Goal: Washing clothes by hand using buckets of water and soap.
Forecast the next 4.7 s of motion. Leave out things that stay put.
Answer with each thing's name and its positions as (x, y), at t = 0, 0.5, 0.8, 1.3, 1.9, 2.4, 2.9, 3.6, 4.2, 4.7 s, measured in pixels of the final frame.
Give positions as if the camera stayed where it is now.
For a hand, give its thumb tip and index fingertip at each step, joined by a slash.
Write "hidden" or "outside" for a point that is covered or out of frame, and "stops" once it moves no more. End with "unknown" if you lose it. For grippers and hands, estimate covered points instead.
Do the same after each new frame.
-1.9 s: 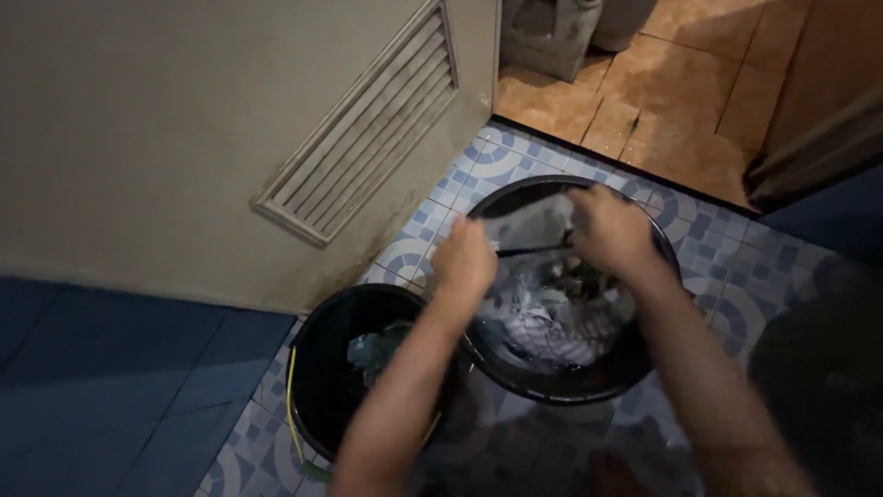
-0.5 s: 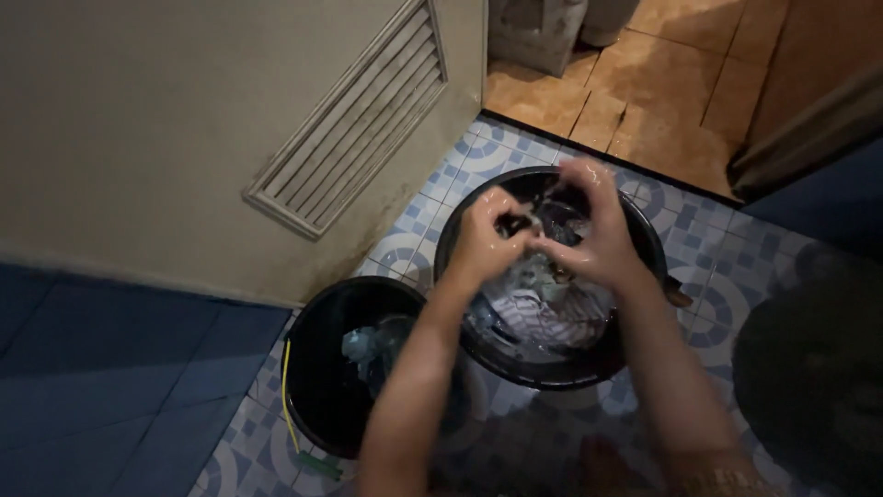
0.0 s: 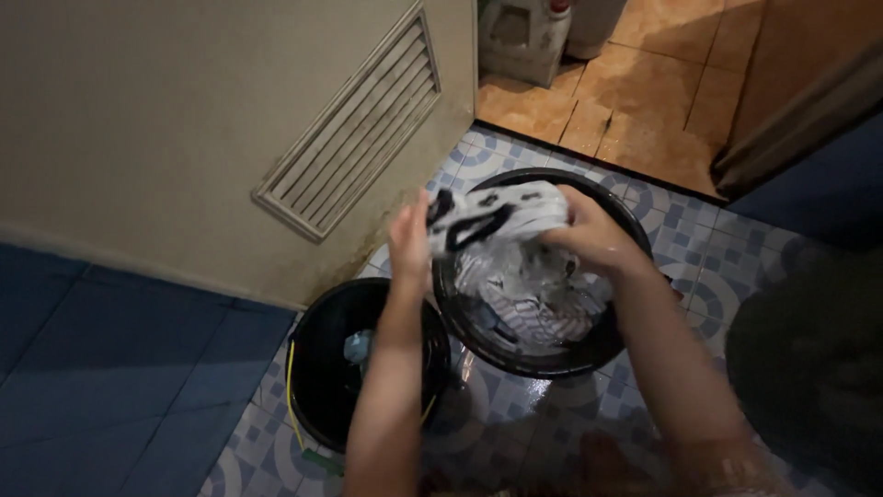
white printed underwear with black trim: (494, 221) (474, 247) (473, 254) (485, 262) (474, 255) (383, 284) (342, 344) stops
white spotted underwear: hidden hidden hidden hidden hidden hidden (513, 246) (558, 224) (509, 270) (518, 266)
left hand: (428, 196)/(439, 200) (469, 243)/(485, 233) (476, 244)/(490, 240) (487, 250)/(493, 259) (460, 241)/(474, 246) (386, 242)/(388, 248) (406, 314)/(392, 309) (484, 257)/(476, 237) (499, 256)/(491, 257) (483, 260)/(493, 258)
right hand: (539, 233)/(528, 202) (488, 248)/(491, 218) (467, 282)/(478, 264) (476, 266)/(487, 267) (500, 261)/(503, 245) (497, 275)/(503, 248) (517, 226)/(516, 223) (590, 156)/(592, 148) (518, 279)/(505, 262) (518, 285)/(528, 281)

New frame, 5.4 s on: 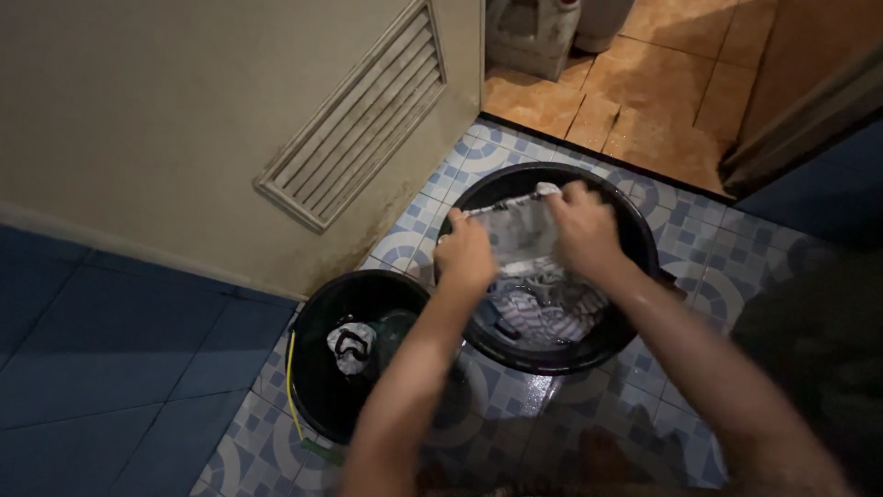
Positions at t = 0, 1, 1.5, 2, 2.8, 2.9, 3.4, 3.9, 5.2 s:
white spotted underwear: (519, 235) (516, 208) (511, 254) (495, 229) (505, 221) (501, 233) (509, 253) (508, 251) (409, 295)
left hand: (487, 259)/(473, 227) (468, 203)/(476, 183) (506, 274)/(497, 248) (510, 248)/(507, 232) (468, 208)/(471, 203) (477, 210)/(504, 204) (497, 229)/(520, 227) (497, 237)/(511, 235) (403, 272)/(413, 278)
right hand: (561, 233)/(551, 205) (582, 162)/(561, 141) (518, 255)/(508, 236) (503, 245)/(495, 213) (516, 226)/(508, 199) (501, 230)/(502, 206) (484, 248)/(496, 248) (493, 243)/(500, 244) (389, 290)/(399, 293)

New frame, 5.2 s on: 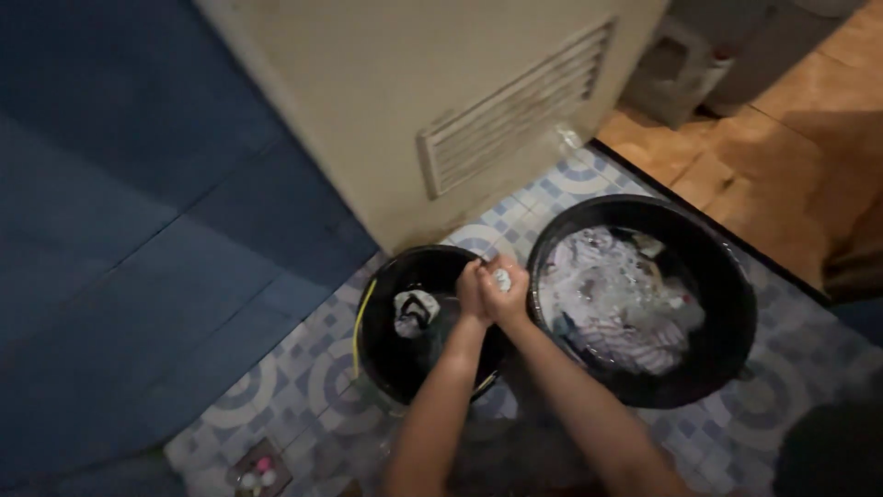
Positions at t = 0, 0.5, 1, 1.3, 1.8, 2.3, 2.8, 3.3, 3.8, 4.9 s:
white spotted underwear: (499, 279) (423, 309) (434, 308) (438, 316) (426, 325) stops
striped white garment: (635, 341) (635, 341) (635, 341) (581, 307) (592, 324) (644, 252) (586, 317) (614, 350) stops
gray underwear with blue trim: hidden hidden hidden hidden hidden hidden hidden (645, 306) (632, 268) (618, 269)
left hand: (484, 260)/(490, 269) (415, 303)/(407, 300) (435, 310)/(412, 294) (439, 300)/(421, 283) (543, 282)/(543, 272) (607, 291)/(594, 258) (568, 347)/(569, 295) (579, 335)/(588, 287) (574, 293)/(572, 276) (654, 241)/(647, 216)
right hand: (482, 269)/(488, 275) (437, 334)/(429, 310) (460, 337)/(447, 313) (571, 278)/(580, 258) (596, 293)/(616, 295) (698, 152)/(719, 156) (599, 345)/(600, 335) (674, 278)/(668, 277) (697, 239)/(698, 224) (623, 279)/(624, 266)

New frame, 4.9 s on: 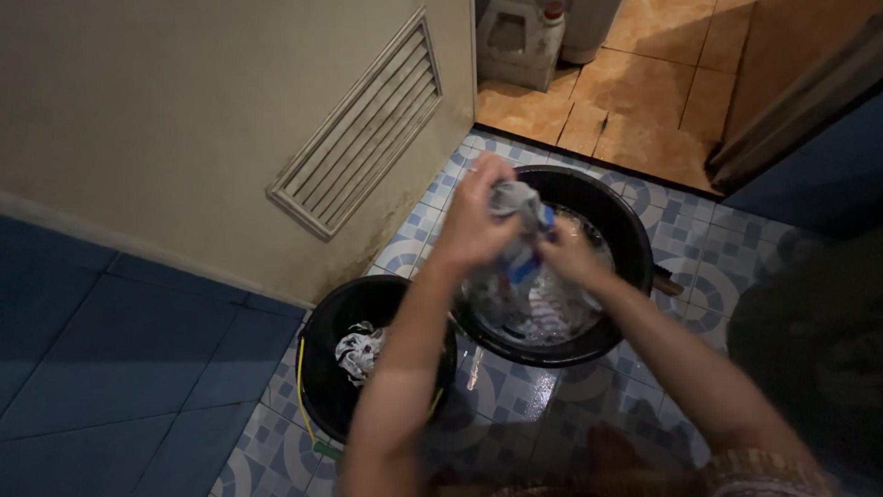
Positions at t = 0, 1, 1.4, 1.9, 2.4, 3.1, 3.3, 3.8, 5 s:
gray underwear with blue trim: (516, 237) (510, 279) (521, 256) (544, 218) (553, 284) (592, 217) (594, 189) (518, 272) (510, 217)
left hand: (522, 205)/(504, 185) (512, 280)/(488, 256) (489, 255)/(484, 248) (447, 214)/(462, 208) (536, 353)/(534, 350) (494, 249)/(503, 202) (477, 208)/(490, 176) (499, 280)/(489, 248) (467, 197)/(479, 207)
right hand: (533, 242)/(530, 229) (518, 275)/(527, 248) (554, 261)/(553, 250) (648, 141)/(637, 154) (577, 204)/(562, 208) (708, 173)/(687, 159) (742, 114)/(706, 112) (535, 277)/(533, 251) (522, 228)/(514, 197)

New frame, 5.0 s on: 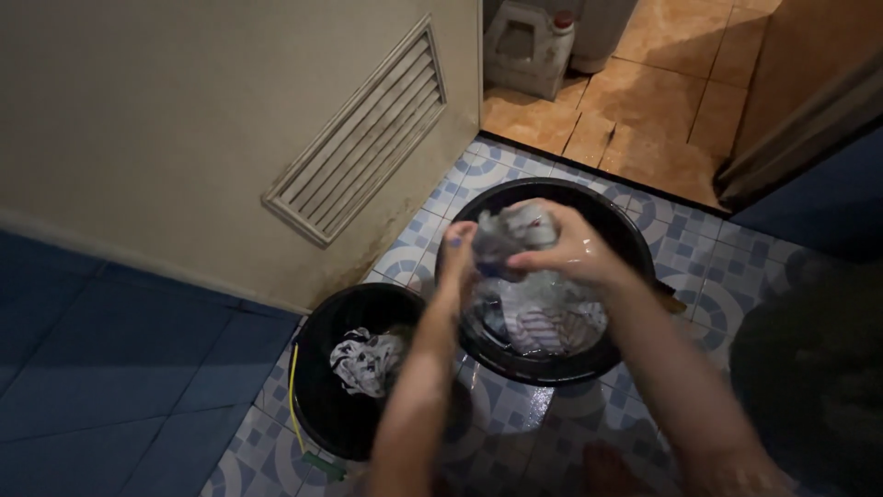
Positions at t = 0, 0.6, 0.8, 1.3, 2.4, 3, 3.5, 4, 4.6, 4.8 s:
gray underwear with blue trim: (508, 242) (488, 269) (492, 277) (496, 277) (413, 281) (359, 374) (372, 371) (372, 395) stops
gray-green underwear: hidden hidden hidden hidden hidden hidden (535, 292) (526, 257) (559, 254) (544, 261)
left hand: (465, 218)/(477, 227) (477, 238)/(497, 226) (491, 230)/(502, 249) (493, 241)/(498, 254) (382, 250)/(407, 253) (332, 355)/(341, 356) (407, 380)/(365, 352) (451, 286)/(416, 260) (509, 231)/(533, 254) (510, 223)/(529, 228)
right hand: (519, 257)/(511, 223) (465, 294)/(478, 278) (470, 287)/(487, 283) (480, 274)/(494, 275) (560, 278)/(565, 258) (488, 301)/(486, 286) (528, 300)/(521, 285) (539, 211)/(539, 210) (567, 208)/(555, 183) (557, 260)/(551, 240)

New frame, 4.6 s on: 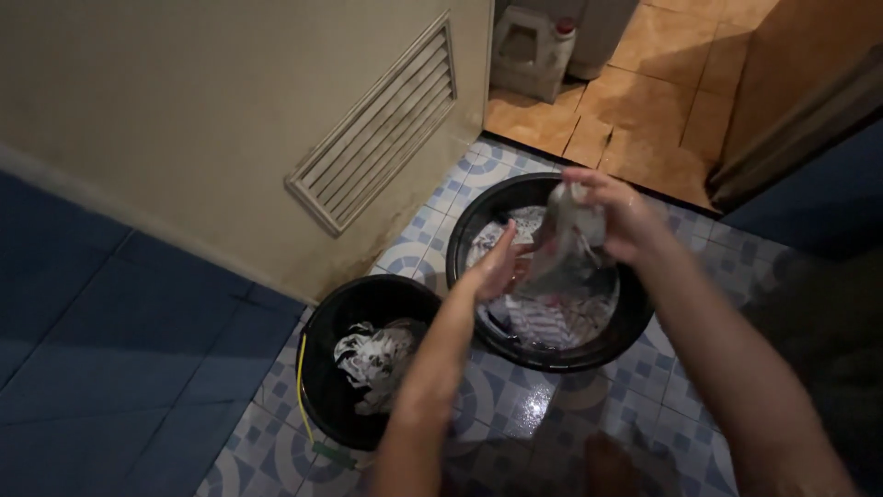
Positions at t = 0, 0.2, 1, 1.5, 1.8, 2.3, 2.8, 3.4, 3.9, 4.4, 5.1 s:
gray-green underwear: (566, 246) (550, 253) (557, 261) (552, 253) (519, 288) (522, 262) (544, 186) (508, 286) (520, 195) (514, 238) (509, 262)
left hand: (515, 225)/(538, 248) (517, 217)/(535, 223) (526, 242)/(517, 239) (514, 279)/(532, 232) (507, 305)/(502, 257) (502, 301)/(498, 268) (492, 193)/(509, 166) (507, 269)/(506, 260) (533, 241)/(502, 207) (496, 213)/(494, 202) (502, 242)/(520, 240)
right hand: (577, 199)/(565, 176) (565, 249)/(559, 231) (584, 220)/(579, 218) (576, 228)/(575, 212) (536, 289)/(526, 255) (540, 283)/(536, 237) (603, 167)/(580, 145) (502, 293)/(498, 282) (542, 188)/(520, 146) (525, 238)/(531, 215) (501, 250)/(508, 253)

